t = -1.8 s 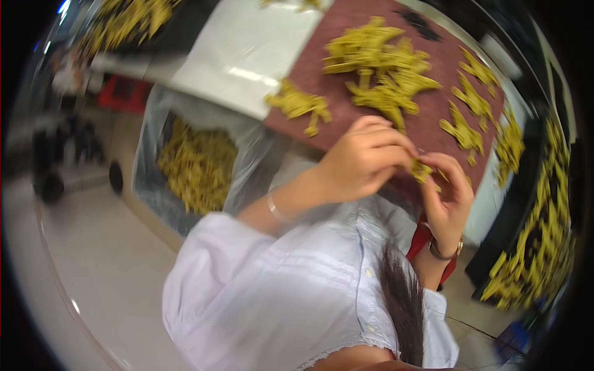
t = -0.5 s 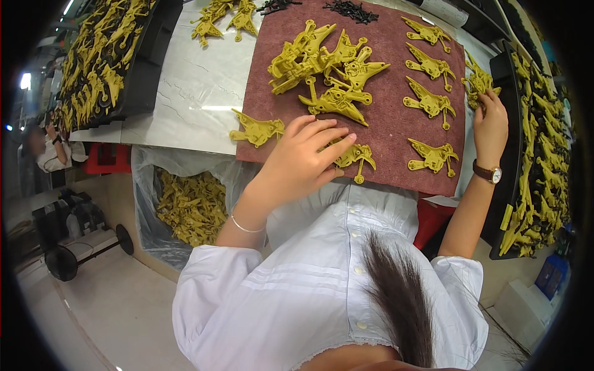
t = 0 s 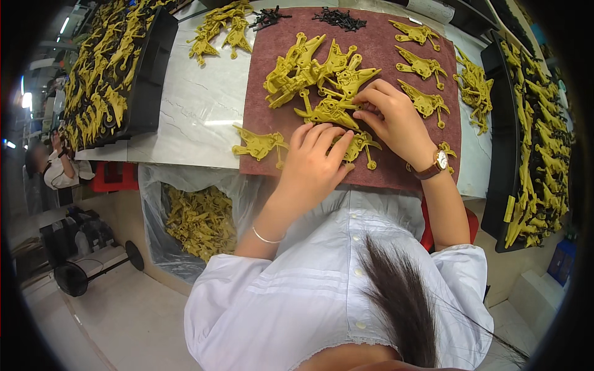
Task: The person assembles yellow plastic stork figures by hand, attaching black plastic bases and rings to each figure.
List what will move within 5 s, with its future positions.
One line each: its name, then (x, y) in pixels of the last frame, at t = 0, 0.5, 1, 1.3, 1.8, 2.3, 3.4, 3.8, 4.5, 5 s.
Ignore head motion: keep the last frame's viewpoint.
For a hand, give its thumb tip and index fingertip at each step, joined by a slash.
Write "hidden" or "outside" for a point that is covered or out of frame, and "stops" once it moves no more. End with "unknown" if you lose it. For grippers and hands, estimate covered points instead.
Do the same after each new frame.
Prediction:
yellow plastic figure half: (331, 111) (361, 128) (377, 133) (295, 112) (361, 118) (368, 99) (353, 104) stops
yellow plastic figure half: (353, 81) (353, 81) (353, 81) (353, 81) (351, 79) (441, 71) (393, 99) (383, 151) (334, 73) (382, 59)
yellow plastic figure half: (334, 60) (334, 60) (334, 60) (334, 60) (334, 60) (334, 60) (334, 60) (334, 60) (351, 46) (485, 102)
yellow plastic figure half: (333, 115) (366, 123) (385, 133) (484, 87) hidden hidden hidden hidden hidden hidden
yellow plastic figure half: (355, 83) (355, 83) (355, 83) (355, 83) (356, 82) (454, 70) (416, 101) (461, 78) hidden hidden
left hand: (345, 167)/(351, 135) (332, 139)/(336, 105) (370, 165)/(377, 153) (318, 134)/(321, 123) (349, 136)/(369, 123) (356, 112)/(363, 101) (395, 159)/(403, 151) (374, 148)/(377, 145) (337, 99)/(341, 91) (383, 66)/(387, 54)
right hand: (360, 115)/(359, 103) (396, 124)/(398, 109) (380, 165)/(386, 153) (486, 93)/(489, 85) (367, 82)/(362, 56) (462, 86)/(466, 69) (411, 154)/(405, 139) (465, 106)/(465, 98) (350, 65)/(351, 39) (476, 115)/(482, 115)

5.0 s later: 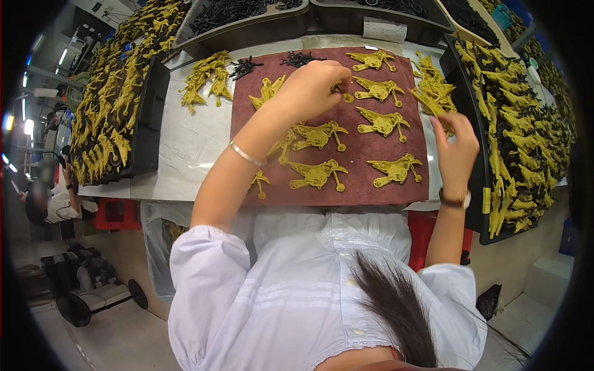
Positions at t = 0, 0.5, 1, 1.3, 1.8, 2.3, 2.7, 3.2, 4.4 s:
yellow plastic figure half: (340, 90) (321, 87) stops
yellow plastic figure half: (433, 106) (445, 152) (439, 151) stops
yellow plastic figure half: (284, 144) (284, 144) (279, 136) (274, 123) (308, 96) (307, 114) (265, 144) (267, 138) (255, 144)
yellow plastic figure piece: hidden (275, 102) (253, 131) (260, 129) (257, 117) (176, 220) hidden hidden hidden
yellow plastic figure half: (286, 146) (286, 146) (281, 137) (275, 125) (307, 99) (304, 110) (259, 141) (252, 140) (422, 70)
left hand: (341, 97)/(343, 85) (270, 108)/(291, 97) (234, 125)/(256, 101) (243, 117)/(279, 94) (238, 128)/(265, 99) (195, 232)/(185, 217) (214, 232)/(210, 227) (305, 166)/(298, 150) (260, 152)/(262, 134)
right hand: (435, 121)/(442, 119) (440, 151)/(444, 145) (300, 120)/(305, 114) (291, 103)/(300, 98) (340, 80)/(341, 97) (346, 99)/(344, 114) (304, 128)/(314, 145) (327, 152)/(322, 152) (434, 90)/(433, 82)

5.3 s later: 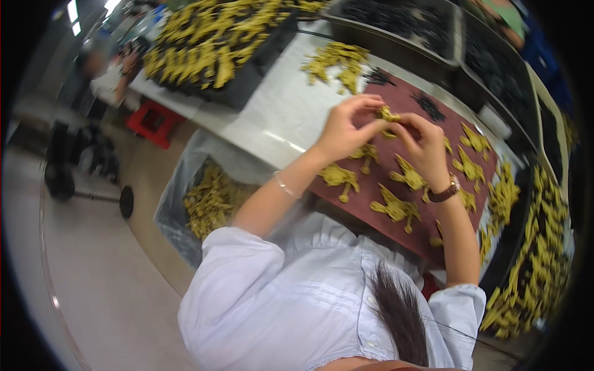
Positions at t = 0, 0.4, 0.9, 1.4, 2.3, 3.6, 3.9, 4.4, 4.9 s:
yellow plastic figure half: (385, 115) (402, 126) (374, 122) (388, 113) (382, 117) stops
yellow plastic figure half: (392, 118) (459, 138) (507, 189) (508, 200) hidden hidden hidden hidden hidden
left hand: (384, 125)/(382, 106) (408, 145)/(406, 141) (370, 130)/(384, 124) (380, 126)/(397, 111) (347, 158)/(367, 141) (367, 101)/(373, 83) (347, 129)/(351, 111) (329, 142)/(333, 127) (352, 94)/(354, 84)
right hand: (394, 128)/(393, 120) (468, 146)/(465, 144) (506, 208)/(509, 201) (510, 212)/(515, 202) (425, 190)/(433, 167) (403, 102)/(404, 83) (375, 89)/(375, 74) (377, 85)/(377, 76) (388, 80)/(383, 72)

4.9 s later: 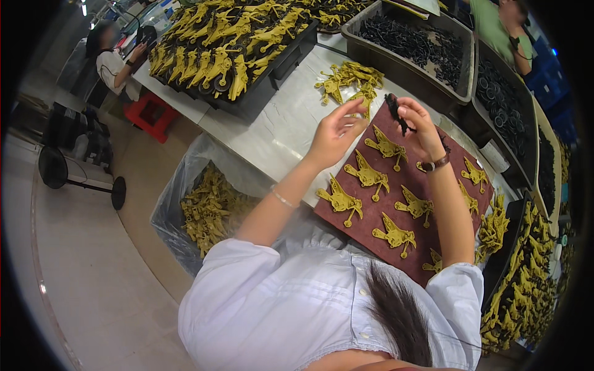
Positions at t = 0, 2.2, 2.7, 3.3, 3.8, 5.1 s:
bunch of small black plastic parts: (396, 110) (403, 140) hidden hidden (420, 162) hidden
left hand: (364, 124)/(367, 113) (376, 154)/(385, 141) (378, 154)/(383, 144) (377, 154)/(383, 142) (403, 167)/(405, 155) (352, 182)/(364, 167)
right hand: (400, 112)/(396, 102) (403, 145)/(404, 137) (406, 150)/(401, 144) (403, 155)/(403, 148) (407, 170)/(411, 156) (387, 183)/(387, 176)

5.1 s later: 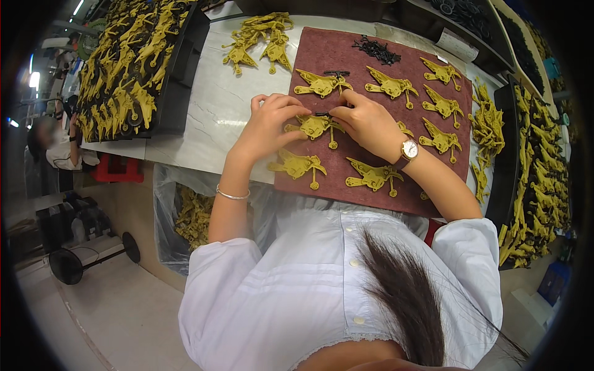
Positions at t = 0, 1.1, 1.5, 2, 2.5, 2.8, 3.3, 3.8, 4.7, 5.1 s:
bunch of small black plastic parts: hidden (375, 116) (372, 139) hidden hidden hidden hidden (388, 159) (402, 180) (408, 189)
black T-shaped plastic part: hidden (349, 121) (332, 148) (307, 153) (301, 153) (308, 152) (303, 152) (318, 152) stops
left hand: (302, 138)/(306, 117) (317, 135)/(321, 112) (333, 157)/(332, 143) (293, 177)/(295, 155) (285, 178)/(287, 158) (294, 177)/(298, 158) (294, 179)/(293, 165) (309, 181)/(307, 162) (397, 182)/(401, 167) (398, 181)/(400, 169)
right hand: (339, 122)/(336, 115) (357, 125)/(353, 109) (352, 148)/(354, 141) (317, 152)/(322, 145) (310, 156)/(311, 149) (320, 152)/(320, 144) (315, 151)/(321, 141) (385, 121)/(365, 126) (406, 158)/(396, 150) (411, 163)/(401, 143)

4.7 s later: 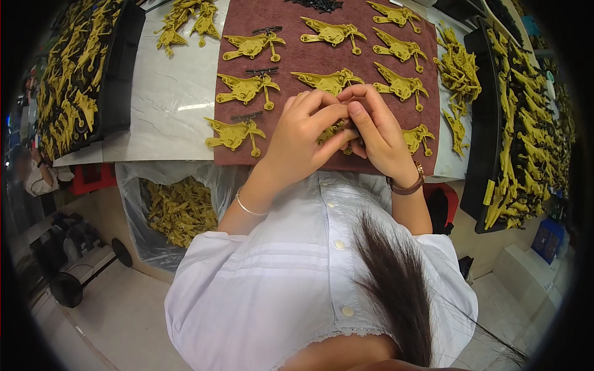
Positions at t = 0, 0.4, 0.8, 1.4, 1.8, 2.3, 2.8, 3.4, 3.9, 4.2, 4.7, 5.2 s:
yellow plastic figure half: (334, 133) (334, 133) (334, 133) (330, 137) (331, 137) (326, 135) (320, 133) stops
yellow plastic figure half: (328, 82) (328, 82) (328, 82) (328, 82) (328, 82) (328, 82) (328, 82) (333, 87) (342, 82) (328, 87) stops
bunch of small black plastic parts: (349, 132) (359, 142) (370, 116) (375, 117) (379, 117) (384, 118) (387, 101) (388, 91) (388, 83) (388, 79) hidden hidden
black T-shaped plastic part: hidden (355, 129) (331, 117) stops
black T-shaped plastic part: hidden hidden hidden hidden hidden (381, 117) (345, 58) (344, 67) (341, 67) stops
left hand: (346, 136)/(348, 118) (348, 135)/(348, 121) (327, 127)/(324, 114) (309, 145)/(327, 123) (310, 137)/(340, 122) (366, 122)/(373, 111) (331, 65)/(335, 55) (319, 80)/(339, 67) (319, 84)/(331, 77) (317, 67)/(340, 54) (325, 45)/(332, 28) (328, 47)/(341, 25)
right hand: (351, 106)/(340, 99) (357, 111)/(344, 90) (348, 121)/(347, 114) (348, 119)/(348, 115) (378, 93)/(367, 99) (401, 71)/(363, 66) (366, 93)/(360, 71) (343, 113)/(338, 93) (345, 116)/(340, 97) (382, 86)/(365, 65) (355, 10)/(360, 6) (351, 26)/(350, 21)

